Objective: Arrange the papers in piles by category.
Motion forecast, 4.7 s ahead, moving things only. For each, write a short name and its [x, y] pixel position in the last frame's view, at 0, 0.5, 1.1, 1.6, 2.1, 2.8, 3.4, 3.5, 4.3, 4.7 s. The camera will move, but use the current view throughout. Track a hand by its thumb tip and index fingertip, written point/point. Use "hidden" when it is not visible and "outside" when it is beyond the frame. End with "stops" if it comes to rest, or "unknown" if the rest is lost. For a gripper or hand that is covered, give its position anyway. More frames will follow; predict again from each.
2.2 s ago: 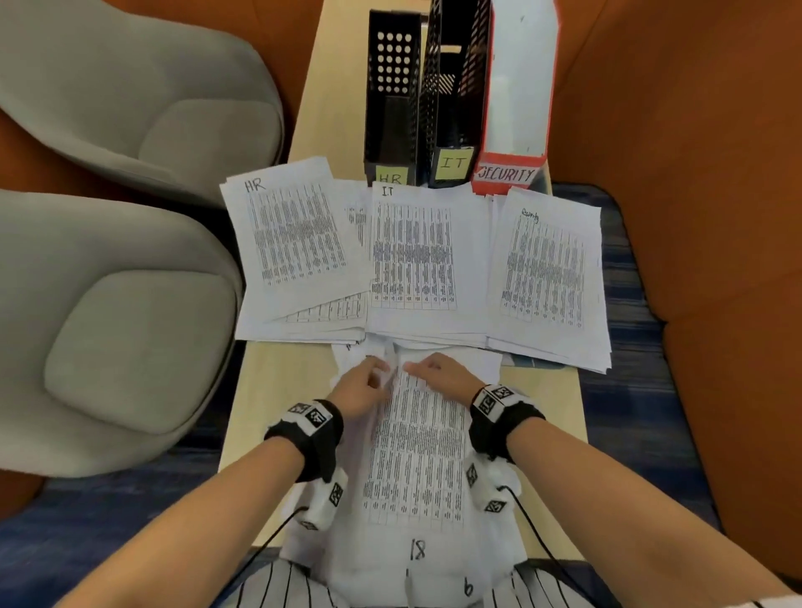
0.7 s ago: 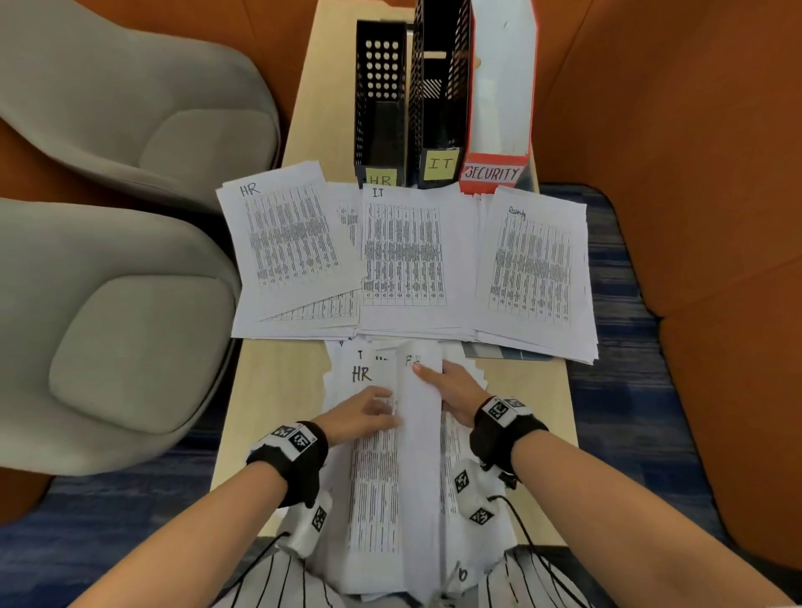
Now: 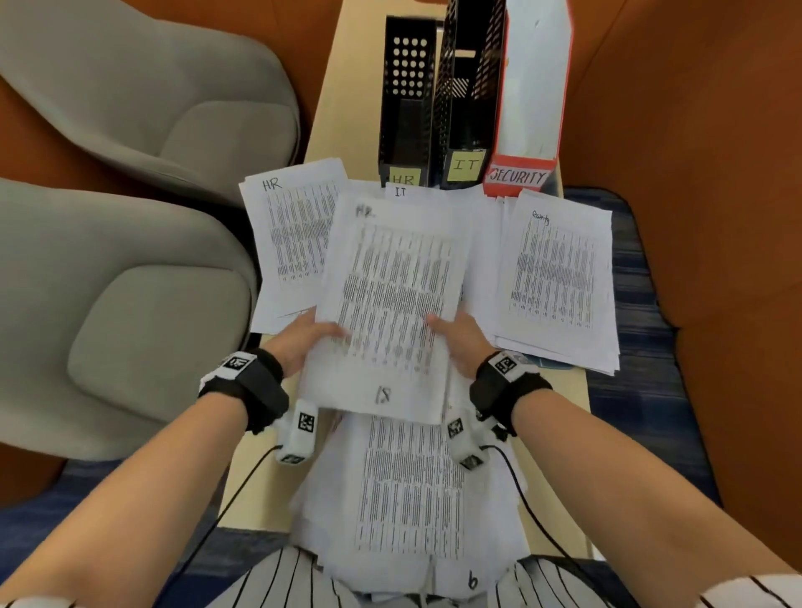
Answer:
printed HR sheet numbered 18: [388, 305] [324, 238] [320, 250] [320, 250] [320, 250] [320, 250] hidden hidden hidden hidden
printed HR sheets numbered 6: [411, 474] [411, 474] [414, 460] [433, 482] [437, 475] [395, 371] [311, 231] [308, 219] [314, 238] [314, 238]
left hand: [345, 331]/[349, 315] [278, 272]/[271, 259] [388, 390]/[396, 385] [392, 396]/[372, 369] [382, 410]/[386, 405] [355, 363]/[357, 356] [278, 281]/[276, 264] [271, 260]/[267, 245] [397, 386]/[399, 348] [402, 390]/[405, 374]
right hand: [418, 312]/[422, 306] [416, 418]/[417, 353] [459, 393]/[453, 387] [457, 411]/[455, 407] [472, 392]/[472, 388] [438, 300]/[444, 270] [380, 279]/[384, 272] [389, 301]/[392, 296] [389, 360]/[404, 381] [421, 370]/[417, 376]

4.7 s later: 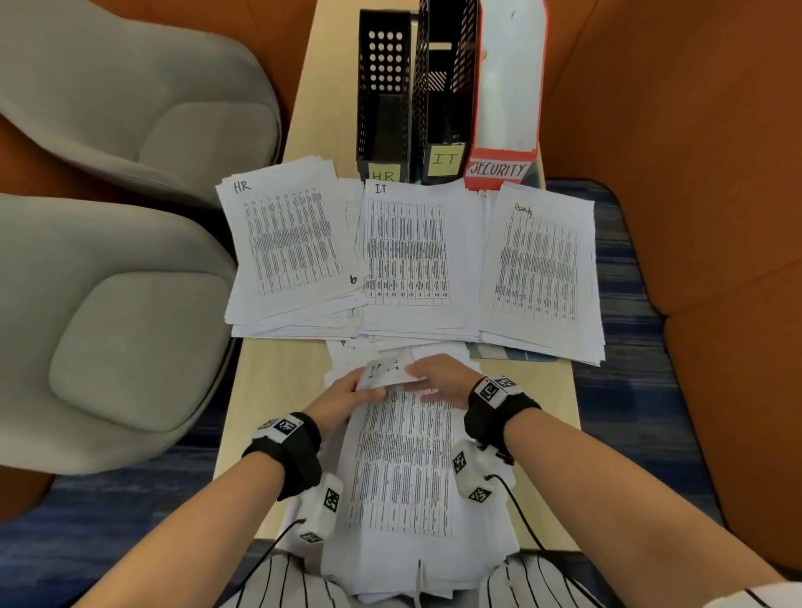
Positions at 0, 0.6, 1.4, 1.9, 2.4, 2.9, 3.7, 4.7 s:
small bunch of printed IT sheets: [405, 458] [423, 458] [386, 352] [421, 252] stops
bunch of printed sheets with faint HR heading: hidden hidden [405, 479] [405, 479] [413, 466] [423, 469] [428, 474] [419, 465]
left hand: [386, 390]/[389, 373] [377, 361]/[381, 367] [340, 343]/[346, 338] [359, 356]/[344, 371] [385, 429]/[375, 420] [404, 417]/[400, 387] [378, 377]/[389, 385] [343, 401]/[346, 374]
right hand: [406, 369]/[402, 374] [416, 350]/[414, 358] [416, 303]/[445, 292] [448, 291]/[466, 295] [415, 366]/[400, 338] [406, 360]/[408, 361] [430, 381]/[420, 380] [419, 366]/[404, 340]

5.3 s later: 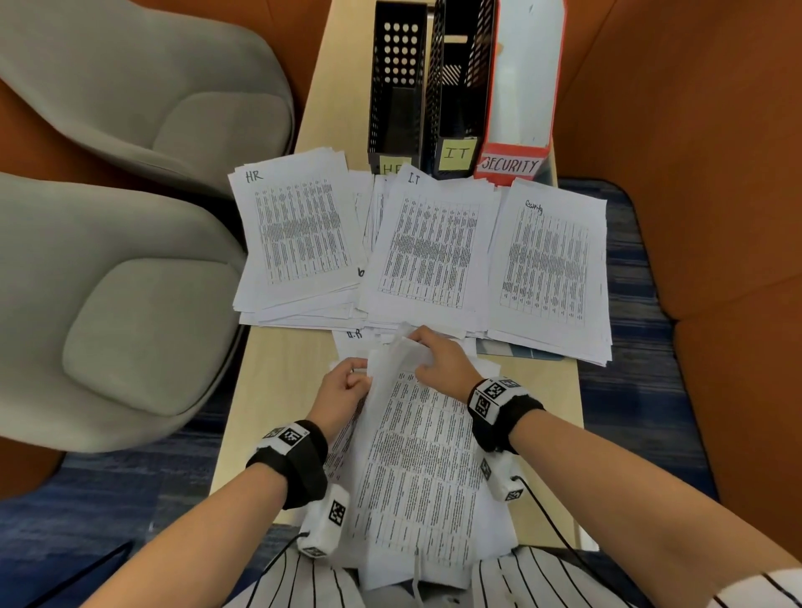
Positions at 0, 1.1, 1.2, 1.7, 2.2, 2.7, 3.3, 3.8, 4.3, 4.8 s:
bunch of printed sheets with faint HR heading: [420, 458] [427, 443] [428, 442] [366, 324] [348, 246] [328, 245] stops
bunch of printed IT sheets: hidden [386, 448] [386, 448] [386, 448] [386, 448] [386, 448] [402, 458] [415, 435] stops
left hand: [368, 381]/[372, 372] [356, 338]/[349, 347] [367, 335]/[364, 341] [313, 321]/[323, 309] [285, 302]/[285, 280] [321, 327]/[325, 319] [378, 396]/[380, 384] [374, 355]/[387, 372] [359, 379]/[363, 369] [365, 370]/[370, 370]
right hand: [417, 370]/[405, 347] [426, 348]/[420, 340] [419, 347]/[406, 334] [418, 275]/[461, 246] [386, 325]/[394, 304] [424, 369]/[398, 342] [431, 394]/[413, 357] [449, 353]/[437, 347] [451, 352]/[448, 354] [445, 360]/[436, 331]

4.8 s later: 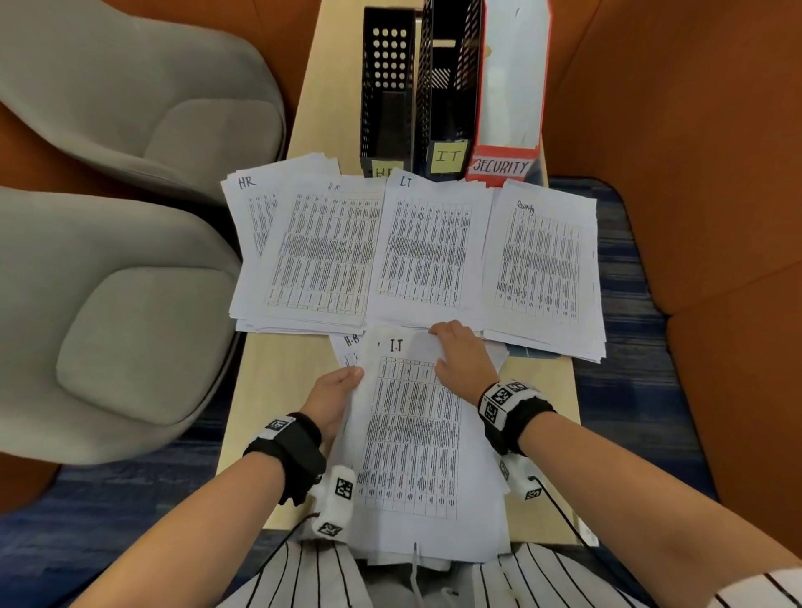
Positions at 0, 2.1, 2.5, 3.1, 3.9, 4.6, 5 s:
bunch of printed IT sheets: [416, 435] [423, 232] [430, 246] stops
printed Task list sheets: hidden [400, 425] [400, 425] [408, 450] [415, 454] [421, 465] [420, 462]
bunch of printed H-R sheets: hidden hidden hidden [356, 348] [356, 348] [387, 391] [382, 374]
left hand: [363, 374]/[368, 373] [363, 222]/[361, 234] [355, 366]/[342, 358] [380, 380]/[379, 403] [358, 361]/[360, 366] [365, 397]/[355, 405] [372, 401]/[370, 403]
right hand: [442, 361]/[432, 333] [467, 281]/[468, 282] [480, 283]/[497, 275] [420, 364]/[416, 344] [426, 372]/[426, 372] [429, 384]/[425, 374] [425, 370]/[418, 367]

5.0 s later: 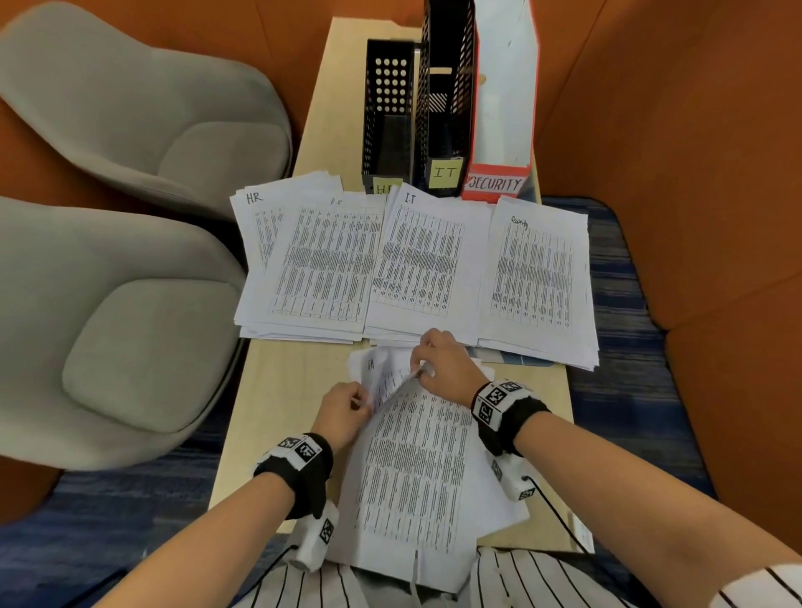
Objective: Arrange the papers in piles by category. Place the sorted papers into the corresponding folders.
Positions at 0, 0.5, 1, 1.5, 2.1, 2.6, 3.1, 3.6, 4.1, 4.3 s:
printed Task list sheets: [416, 466] [431, 469] [444, 468] [451, 479] [458, 483] [483, 498] [480, 496] [453, 395] hidden hidden
bunch of printed H-R sheets: [380, 376] [391, 398] [392, 398] [402, 405] [409, 410] [431, 440] [434, 432] [362, 343] [346, 354] [351, 283]
left hand: [369, 405]/[368, 406] [388, 405]/[376, 412] [389, 406]/[372, 398] [389, 397]/[353, 384] [403, 434]/[380, 397] [405, 406]/[378, 384] [399, 416]/[407, 404] [327, 321]/[335, 272] [331, 235]/[343, 225] [317, 205]/[327, 197]
right hand: [421, 374]/[415, 371] [439, 385]/[440, 376] [455, 377]/[452, 376] [461, 394]/[456, 395] [470, 394]/[467, 392] [496, 378]/[482, 388] [497, 382]/[476, 388] [506, 322]/[512, 333] [415, 217]/[428, 228] [361, 171]/[378, 196]

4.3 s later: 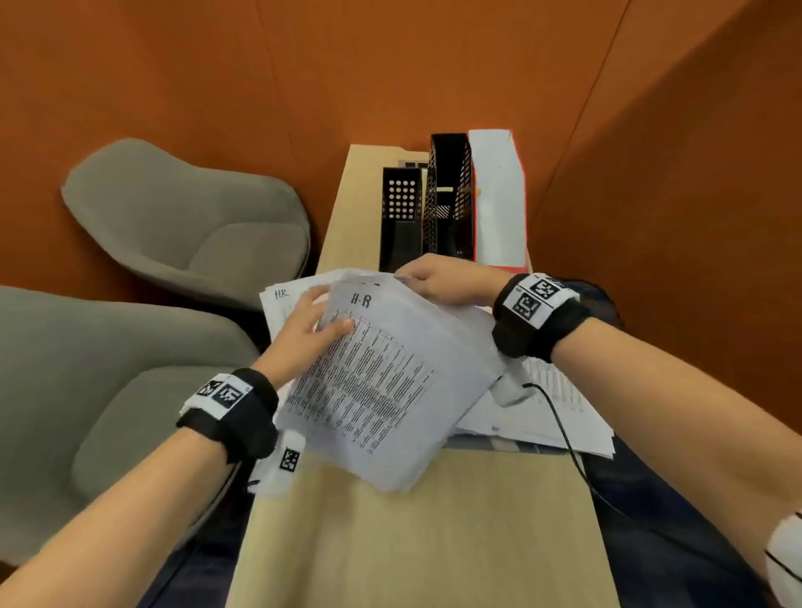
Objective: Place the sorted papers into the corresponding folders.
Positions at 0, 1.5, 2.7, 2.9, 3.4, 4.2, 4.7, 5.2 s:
bunch of printed H-R sheets: [382, 382] [272, 334] [358, 427] [355, 417] [392, 360] [412, 439] [414, 428] [417, 415]
thick stack of printed HR papers: [286, 313] [278, 332] [357, 409] [354, 406] [395, 355] [415, 431] [415, 426] [418, 410]
left hand: [357, 318]/[364, 309] [243, 341]/[247, 335] [307, 379]/[304, 352] [290, 405]/[295, 382] [306, 385]/[254, 389] [332, 444]/[335, 422] [326, 435]/[337, 411] [331, 401]/[337, 398]
right hand: [391, 288]/[404, 306] [353, 334]/[374, 333] [395, 387]/[393, 350] [418, 401]/[414, 361] [470, 339]/[481, 325] [483, 442]/[487, 420] [484, 455]/[482, 420] [501, 427]/[493, 408]

